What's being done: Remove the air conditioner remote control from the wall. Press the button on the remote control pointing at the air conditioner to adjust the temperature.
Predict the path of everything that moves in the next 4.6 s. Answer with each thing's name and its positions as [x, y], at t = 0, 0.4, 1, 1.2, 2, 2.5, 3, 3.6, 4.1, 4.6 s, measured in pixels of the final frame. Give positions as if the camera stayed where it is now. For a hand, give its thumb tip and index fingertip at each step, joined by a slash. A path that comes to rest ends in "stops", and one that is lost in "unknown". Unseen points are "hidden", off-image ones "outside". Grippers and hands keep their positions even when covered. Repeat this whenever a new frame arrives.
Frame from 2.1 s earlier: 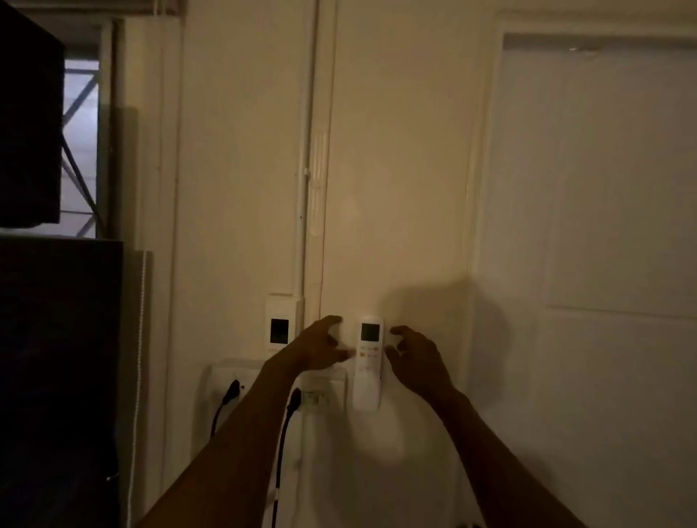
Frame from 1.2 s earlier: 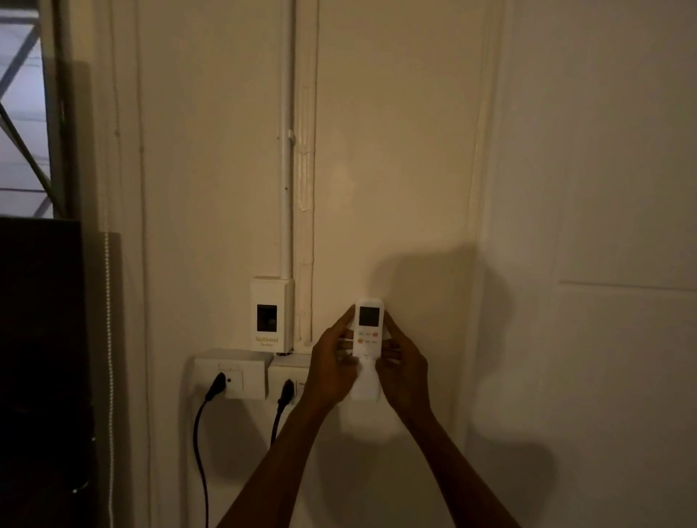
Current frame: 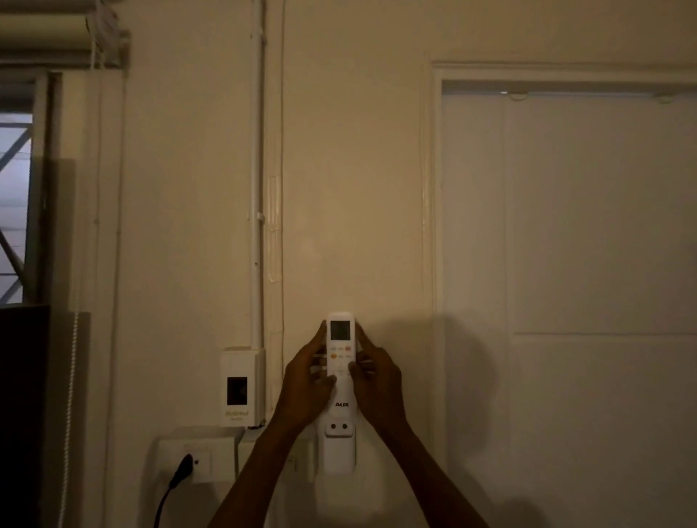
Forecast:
white air conditioner remote control: [341, 365] [333, 351] [303, 329] [296, 333] outside hidden hidden hidden hidden hidden
left hand: [335, 376]/[325, 328] [328, 367]/[314, 308] [298, 347]/[283, 287] [290, 351]/[275, 286] outside/[64, 305] unknown
right hand: [352, 360]/[356, 333] [345, 343]/[356, 311] [317, 324]/[334, 284] [309, 326]/[327, 282] outside/[314, 288] unknown

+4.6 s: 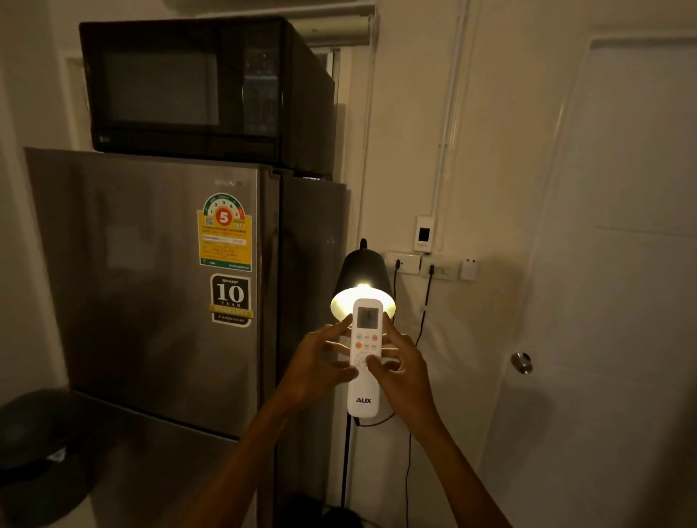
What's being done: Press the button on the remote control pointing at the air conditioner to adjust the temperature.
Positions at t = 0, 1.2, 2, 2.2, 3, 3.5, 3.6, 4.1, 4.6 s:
white air conditioner remote control: [365, 357] [358, 373] [350, 388] [352, 389] [334, 400] [332, 401] [332, 399] [310, 378] [294, 341]
left hand: [359, 366]/[352, 319] [352, 384]/[341, 332] [342, 409]/[337, 355] [345, 411]/[341, 355] [327, 420]/[320, 360] [325, 421]/[318, 358] [325, 420]/[317, 356] [302, 401]/[293, 336] [279, 375]/[272, 302]
right hand: [365, 356]/[384, 322] [356, 378]/[374, 334] [357, 386]/[369, 347] [359, 386]/[377, 344] [334, 410]/[357, 354] [333, 409]/[353, 354] [331, 410]/[354, 352] [311, 395]/[333, 333] [295, 360]/[317, 298]

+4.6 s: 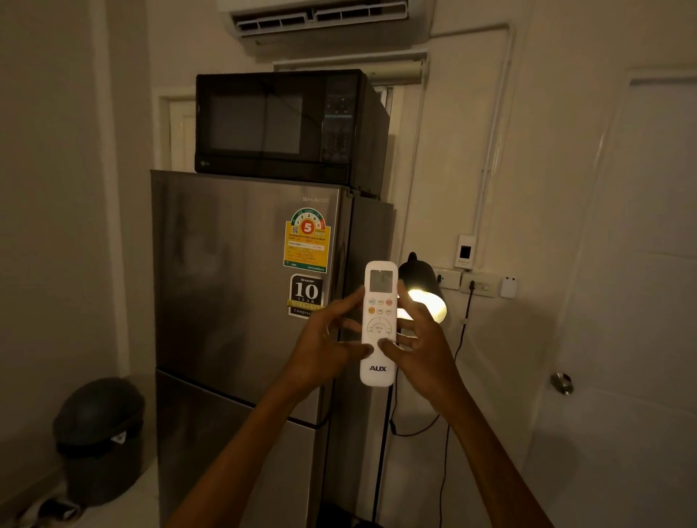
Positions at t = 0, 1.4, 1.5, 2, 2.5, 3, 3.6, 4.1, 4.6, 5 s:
white air conditioner remote control: [379, 322] [405, 143] [405, 141] [406, 134] [412, 138] [406, 146] [398, 150] [386, 150] [385, 158] [383, 156]
left hand: [367, 347]/[362, 290] [391, 171]/[387, 96] [390, 169]/[388, 94] [391, 163]/[387, 87] [398, 167]/[392, 90] [393, 171]/[388, 98] [385, 177]/[379, 104] [373, 179]/[368, 106] [373, 182]/[367, 113] [370, 184]/[365, 112]
right hand: [379, 337]/[397, 289] [403, 165]/[435, 95] [401, 163]/[436, 92] [409, 142]/[439, 79] [425, 125]/[447, 84] [418, 133]/[439, 97] [409, 137]/[431, 100] [386, 172]/[415, 98] [397, 145]/[418, 107] [395, 142]/[417, 101]

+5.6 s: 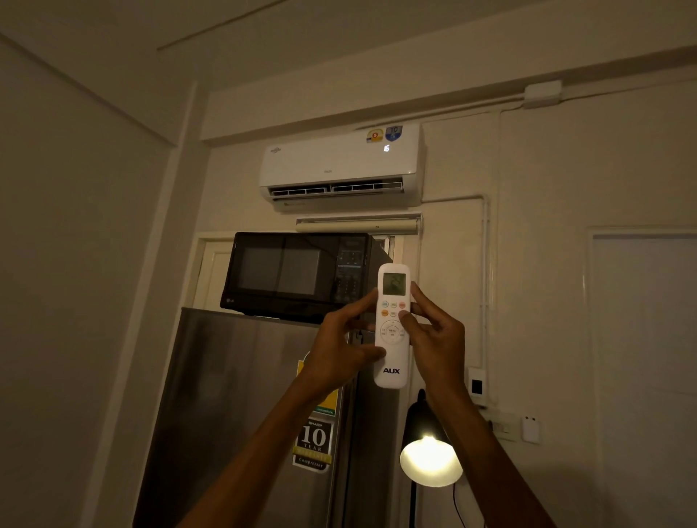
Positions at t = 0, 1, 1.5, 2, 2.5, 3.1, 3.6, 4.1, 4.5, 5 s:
white air conditioner remote control: [392, 324] [397, 329] [390, 328] [390, 330] [387, 330] [381, 333] [376, 336] [374, 337] [378, 339] [386, 334]
left hand: [382, 347]/[375, 291] [387, 351]/[379, 294] [379, 351]/[374, 293] [376, 352]/[372, 293] [374, 352]/[369, 293] [369, 357]/[365, 298] [363, 360]/[361, 302] [361, 359]/[359, 304] [365, 359]/[364, 305] [374, 355]/[372, 302]
right hand: [401, 315]/[418, 285] [406, 316]/[423, 287] [395, 337]/[411, 290] [389, 355]/[407, 292] [387, 351]/[406, 293] [379, 351]/[400, 295] [375, 353]/[392, 297] [374, 354]/[391, 301] [378, 355]/[395, 303] [386, 351]/[403, 300]

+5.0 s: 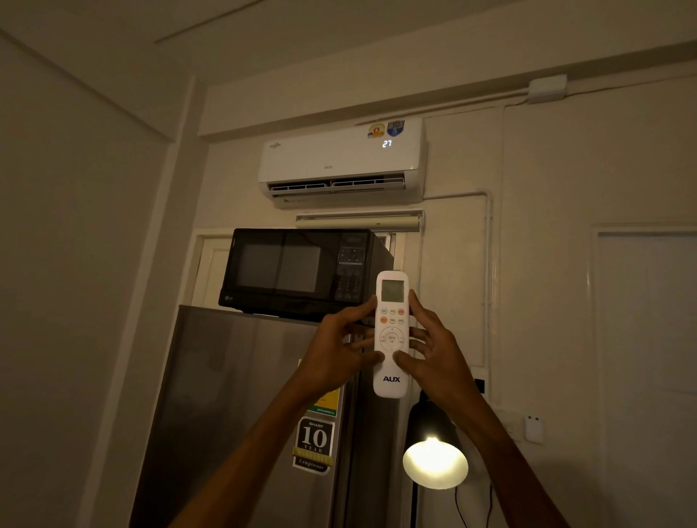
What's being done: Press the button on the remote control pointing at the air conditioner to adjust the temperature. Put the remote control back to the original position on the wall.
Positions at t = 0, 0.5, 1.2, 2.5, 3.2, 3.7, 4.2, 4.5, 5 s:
white air conditioner remote control: [391, 333] [413, 342] [487, 380] [577, 437] [538, 416] [537, 396] [536, 392] [535, 398] [535, 407]
left hand: [378, 355]/[376, 299] [401, 361]/[397, 308] [482, 395]/[471, 349] [572, 440]/[561, 410] [534, 418]/[526, 395] [532, 398]/[525, 376] [530, 393]/[524, 372] [530, 399]/[524, 377] [529, 408]/[524, 386]
right hand: [390, 351]/[409, 298] [411, 358]/[432, 305] [486, 394]/[499, 348] [570, 434]/[582, 402] [532, 413]/[537, 391] [532, 391]/[542, 376] [533, 389]/[544, 375] [531, 394]/[544, 379] [533, 404]/[547, 386]

